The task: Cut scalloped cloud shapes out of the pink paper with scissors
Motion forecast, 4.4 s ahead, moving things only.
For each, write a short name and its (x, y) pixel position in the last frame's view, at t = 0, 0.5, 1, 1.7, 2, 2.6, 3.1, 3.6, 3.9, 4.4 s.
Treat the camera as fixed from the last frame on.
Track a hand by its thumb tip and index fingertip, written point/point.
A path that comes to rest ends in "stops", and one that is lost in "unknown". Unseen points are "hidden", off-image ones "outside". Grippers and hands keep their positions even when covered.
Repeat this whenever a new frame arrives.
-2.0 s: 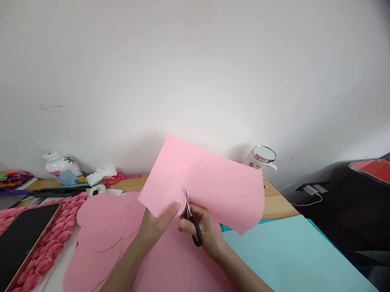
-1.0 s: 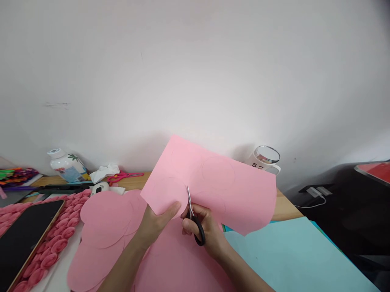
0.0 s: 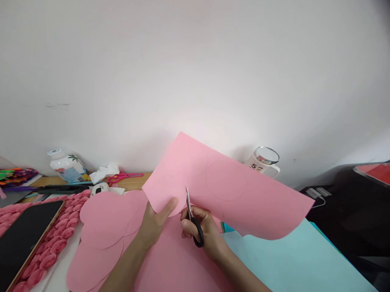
pink paper sheet with traced circles: (219, 186) (219, 186) (220, 186) (219, 187) (217, 186) (215, 186) (209, 184) (204, 182) stops
left hand: (177, 198)/(176, 195) (181, 202)/(178, 199) (181, 203)/(178, 209) (179, 202)/(176, 205) (178, 203)/(175, 207) (179, 202)/(173, 212) (183, 204)/(175, 216) (182, 205)/(174, 217) (181, 205)/(174, 215) (177, 204)/(168, 217)
right hand: (179, 223)/(188, 228) (180, 224)/(183, 220) (180, 223)/(185, 224) (180, 222)/(187, 226) (181, 222)/(188, 226) (181, 223)/(187, 226) (182, 223)/(184, 220) (183, 219)/(187, 224) (183, 219)/(188, 224) (183, 219)/(190, 226)

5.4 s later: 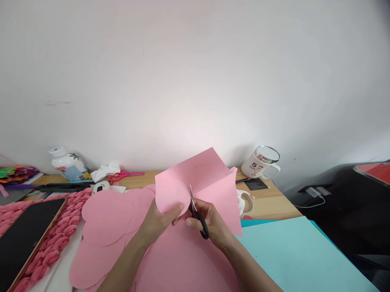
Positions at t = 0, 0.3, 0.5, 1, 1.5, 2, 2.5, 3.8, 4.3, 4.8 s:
pink paper sheet with traced circles: (208, 183) (209, 184) (209, 183) (208, 183) (208, 185) (206, 186) (206, 188) (206, 190) stops

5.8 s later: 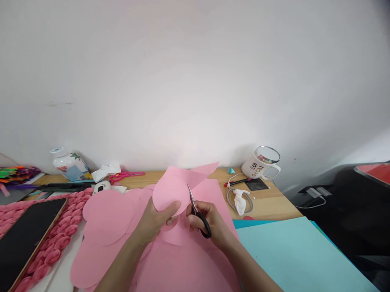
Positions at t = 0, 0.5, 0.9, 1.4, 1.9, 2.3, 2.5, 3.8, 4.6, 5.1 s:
left hand: (182, 204)/(173, 209) (185, 206)/(176, 217) (186, 207)/(176, 217) (183, 206)/(176, 214) (183, 205)/(175, 214) (181, 201)/(170, 217) (182, 200)/(175, 217) (181, 199)/(172, 212) (177, 195)/(168, 209) (183, 200)/(173, 208)

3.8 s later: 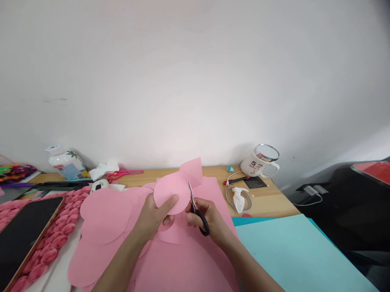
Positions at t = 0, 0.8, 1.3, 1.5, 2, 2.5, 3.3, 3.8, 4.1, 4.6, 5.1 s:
left hand: (179, 197)/(170, 211) (176, 193)/(167, 207) (181, 199)/(172, 206) (183, 202)/(178, 202) (182, 201)/(177, 201) (179, 198)/(176, 198) (181, 200)/(177, 207) (184, 206)/(180, 199) (181, 205)/(177, 202) (181, 203)/(176, 202) (180, 199)/(175, 197)

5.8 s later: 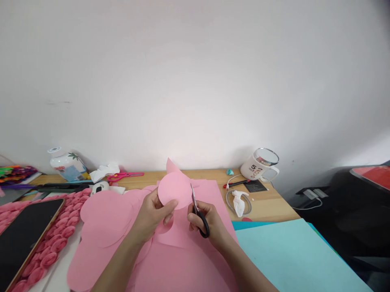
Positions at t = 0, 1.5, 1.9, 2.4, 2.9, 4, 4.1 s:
pink paper sheet with traced circles: (206, 195) (205, 194) (206, 194) (206, 194) (206, 194) (195, 217) (195, 217)
left hand: (178, 200)/(175, 197) (182, 204)/(174, 217) (181, 203)/(175, 210) (180, 202)/(174, 209) (182, 204)/(178, 200) (178, 196)/(172, 214) (179, 197)/(173, 215)
right hand: (187, 216)/(193, 222) (183, 218)/(190, 219) (186, 219)/(189, 219) (187, 218)/(190, 221) (184, 217)/(191, 218) (182, 220)/(186, 208) (181, 222)/(185, 211)

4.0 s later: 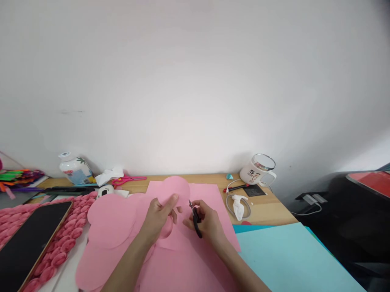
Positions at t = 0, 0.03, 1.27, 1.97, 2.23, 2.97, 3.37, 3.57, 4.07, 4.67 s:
black-handled scissors: (196, 218) (195, 220) (166, 231) (167, 231) (168, 231) (171, 228) (169, 233) (169, 233) (202, 203) (204, 204)
small pink paper circle: (174, 191) (176, 192) (151, 185) (153, 186) (152, 186) (150, 187) (154, 183) (154, 183) (136, 187) (137, 206)
left hand: (181, 198)/(175, 216) (182, 199)/(177, 217) (158, 190)/(156, 198) (160, 190)/(157, 198) (161, 191)/(158, 199) (157, 189)/(160, 189) (162, 184)/(163, 195) (164, 185)/(166, 190) (149, 187)/(153, 191) (164, 193)/(166, 197)
right hand: (184, 222)/(188, 211) (183, 224)/(187, 213) outside unknown

